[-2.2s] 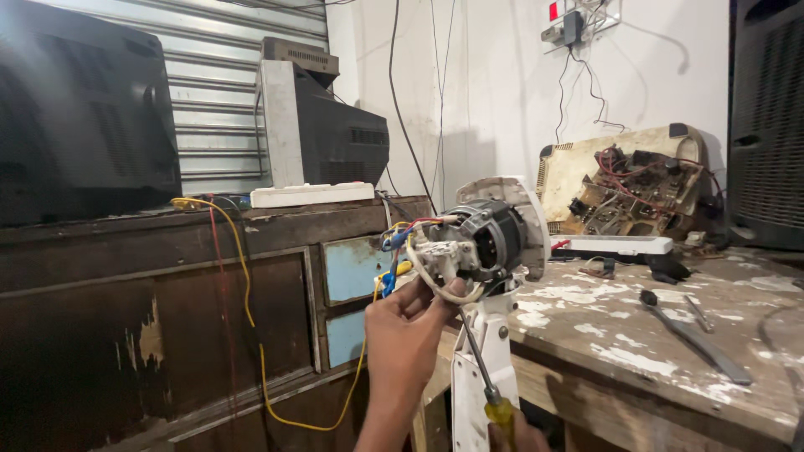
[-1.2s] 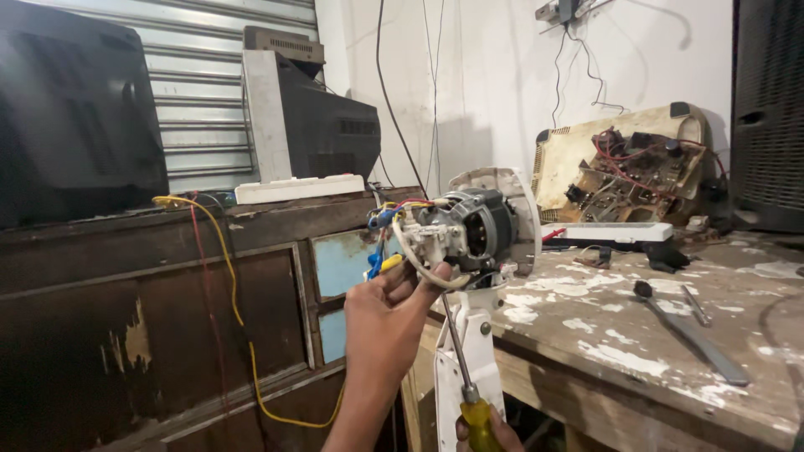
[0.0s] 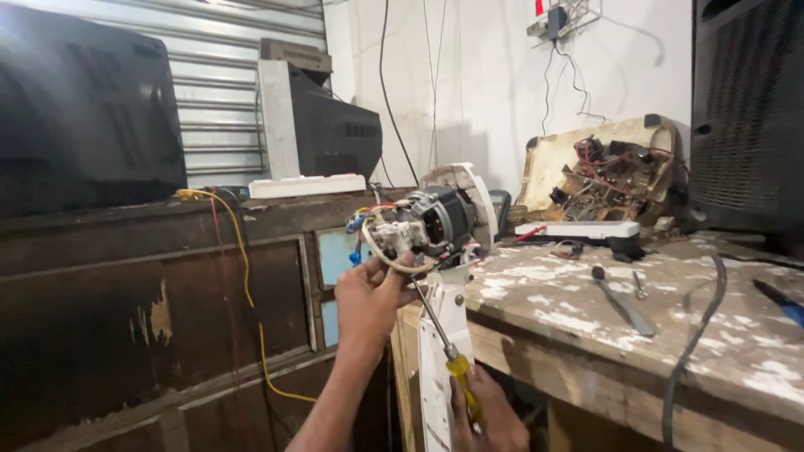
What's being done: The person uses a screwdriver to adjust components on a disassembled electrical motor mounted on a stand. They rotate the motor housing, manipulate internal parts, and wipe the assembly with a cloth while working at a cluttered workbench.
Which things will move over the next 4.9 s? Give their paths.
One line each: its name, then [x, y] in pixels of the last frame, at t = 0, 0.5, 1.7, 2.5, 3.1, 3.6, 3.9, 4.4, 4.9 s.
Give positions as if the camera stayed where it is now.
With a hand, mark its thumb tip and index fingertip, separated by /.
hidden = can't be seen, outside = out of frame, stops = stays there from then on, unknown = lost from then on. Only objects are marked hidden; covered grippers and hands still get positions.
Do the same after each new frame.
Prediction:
yellow-handled screwdriver: [452, 354] [445, 357] [438, 353] [445, 348] [450, 342] [450, 351] [433, 368] [518, 326] [577, 250]
fan motor on white stand: [436, 218] [462, 220] [454, 217] [464, 215] [467, 195] [475, 206] [454, 217] [440, 222] [441, 222]
left hand: [408, 257]/[413, 257] [427, 251]/[430, 251] [423, 286]/[431, 284] [434, 231]/[429, 220] [437, 216]/[407, 208] [441, 220]/[421, 214] [424, 221]/[423, 226] [418, 254]/[397, 265] [420, 288]/[436, 315]
right hand: [453, 383]/[465, 368] [454, 374]/[449, 379] [441, 383]/[447, 369] [442, 380]/[446, 346] [448, 367]/[465, 330] [465, 381]/[443, 359] [449, 387]/[425, 389] [514, 345]/[527, 314] [558, 281]/[579, 267]

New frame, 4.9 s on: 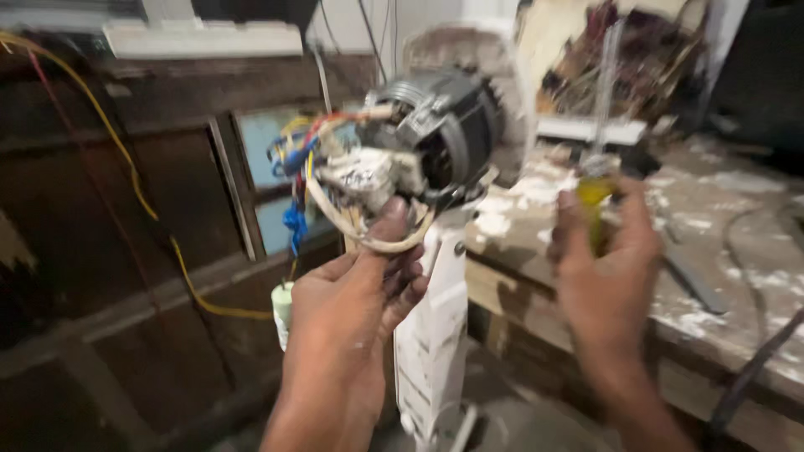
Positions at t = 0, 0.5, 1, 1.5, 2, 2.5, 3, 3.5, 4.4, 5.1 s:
yellow-handled screwdriver: [597, 169] [556, 200] [508, 314] [643, 383] [586, 260] [590, 250] [574, 227] [585, 232] stops
fan motor on white stand: [433, 132] [425, 123] [425, 123] [425, 123] [425, 123] [425, 123] [425, 123] [425, 123] [460, 273] [517, 281]
gray toothbrush: [685, 274] [685, 274] [685, 274] [685, 274] [685, 274] [685, 274] [685, 274] [625, 289] [547, 178] [579, 195]
left hand: [392, 219]/[409, 248] [380, 378]/[397, 373] [421, 384]/[429, 396] [383, 417]/[392, 417] [516, 348]/[515, 355] [574, 427]/[561, 418] [588, 431]/[535, 386] [589, 349]/[558, 310] [492, 354]/[437, 255] [553, 358]/[473, 280]
right hand: [562, 206]/[585, 186] [516, 276]/[528, 275] [466, 393]/[483, 361] [537, 431]/[543, 397] [556, 350]/[572, 319] [605, 380]/[612, 330] [573, 360]/[573, 321] [599, 375]/[611, 360] [612, 369]/[531, 303] [696, 417]/[588, 294]

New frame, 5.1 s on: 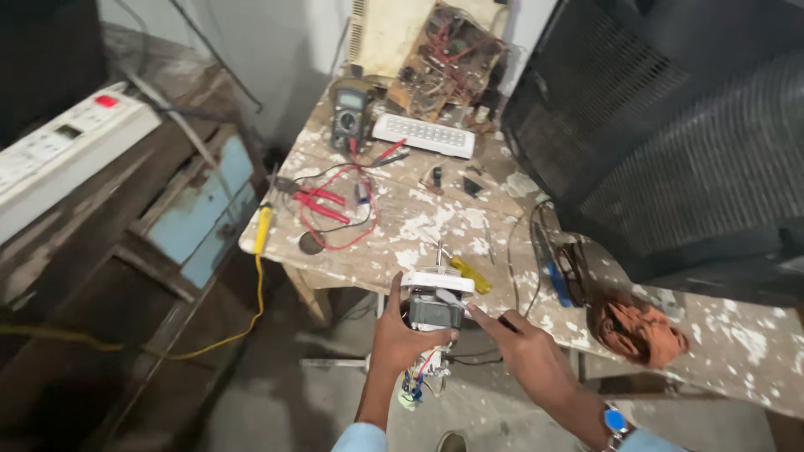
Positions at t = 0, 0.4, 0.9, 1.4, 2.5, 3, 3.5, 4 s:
fan motor on white stand: [435, 309] [418, 288] [424, 294] [427, 293] [417, 289] [411, 288] [418, 290] [429, 307]
gray toothbrush: [470, 309] [457, 308] [464, 303] [471, 336] [443, 323] [443, 331] [466, 327] [435, 307]
left hand: [454, 336]/[392, 276] [436, 310]/[367, 277] [417, 300]/[394, 279] [419, 293]/[391, 275] [403, 290]/[391, 287] [394, 286]/[388, 286] [404, 290]/[393, 288] [406, 293]/[382, 283]
right hand: [502, 342]/[464, 305] [476, 328]/[447, 297] [488, 328]/[463, 308] [495, 359]/[469, 331] [474, 366]/[442, 329] [477, 353]/[448, 325] [483, 348]/[453, 323] [444, 329]/[433, 293]

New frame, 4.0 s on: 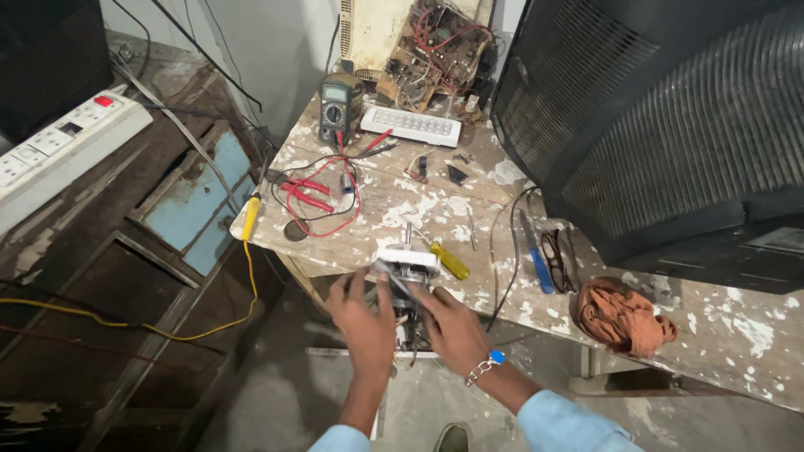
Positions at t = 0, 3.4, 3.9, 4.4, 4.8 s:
fan motor on white stand: [402, 290] [397, 299] [399, 301] [398, 305] [395, 310]
gray toothbrush: [407, 290] [411, 319] [412, 319] [411, 324] [402, 319]
left hand: [385, 278]/[363, 269] [380, 283]/[368, 284] [381, 285]/[367, 285] [379, 290]/[368, 292] [377, 290]/[363, 295]

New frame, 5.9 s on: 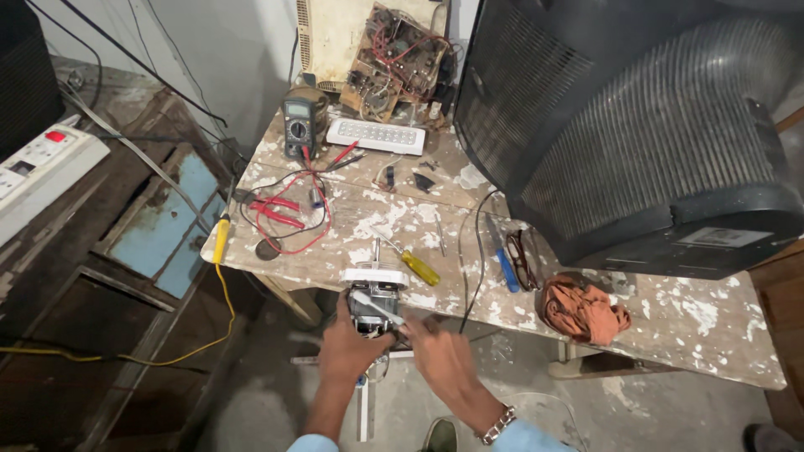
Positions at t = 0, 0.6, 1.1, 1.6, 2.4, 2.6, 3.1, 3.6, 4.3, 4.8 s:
fan motor on white stand: [374, 305] [370, 303] [367, 302] [349, 300] [367, 304] [363, 307] [370, 310] [374, 308] stops
gray toothbrush: [391, 316] [425, 316] [423, 312] [413, 307] [376, 344] [409, 312] [390, 307] [393, 297] [405, 297] [432, 279]
left hand: [392, 336]/[342, 288] [392, 334]/[336, 291] [389, 332]/[334, 294] [368, 333]/[307, 292] [387, 339]/[337, 300] [389, 341]/[335, 299] [389, 342]/[377, 337] [393, 348]/[371, 340] stops
right hand: [419, 338]/[413, 318] [435, 327]/[430, 315] [434, 326]/[433, 321] [422, 318]/[422, 310] [404, 348]/[408, 338] [415, 319]/[420, 320] [403, 314]/[421, 312] [402, 306]/[411, 307] [415, 313]/[436, 307] [429, 294]/[435, 305]

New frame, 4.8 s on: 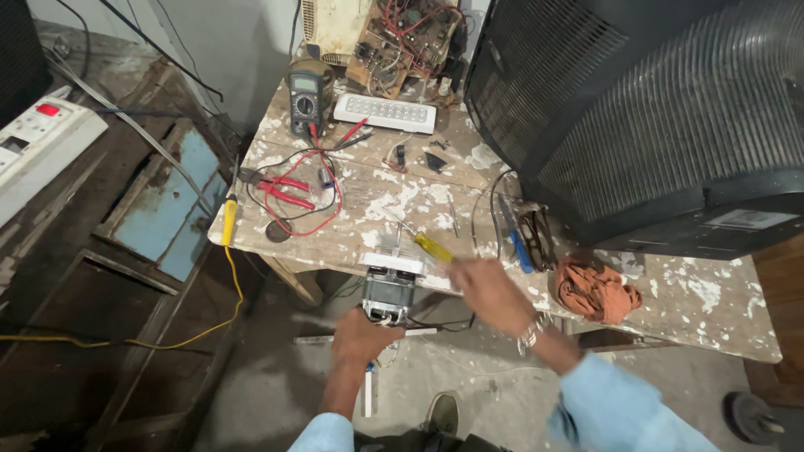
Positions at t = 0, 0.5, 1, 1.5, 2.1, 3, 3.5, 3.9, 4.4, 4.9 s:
fan motor on white stand: [389, 291] [381, 292] [387, 292] [371, 306] [361, 311] [343, 308] [354, 298] stops
gray toothbrush: [445, 261] [426, 255] [445, 268] [412, 277] [412, 292] [386, 280] [394, 272] [369, 267] [380, 268] [383, 266]
left hand: [401, 333]/[378, 323] [404, 326]/[331, 272] [418, 301]/[352, 261] [404, 308]/[328, 275] [395, 316]/[329, 277] [383, 309]/[315, 280] [389, 301]/[323, 270] [394, 300]/[325, 274] [385, 304]/[322, 272] [391, 298]/[320, 269]
right hand: [442, 276]/[448, 287] [438, 252]/[462, 271] [452, 263]/[476, 283] [420, 279]/[446, 298] [416, 284]/[429, 288] [402, 286]/[423, 286] [398, 277]/[419, 280] [375, 271]/[397, 275] [386, 275]/[409, 279] [391, 274]/[415, 276]

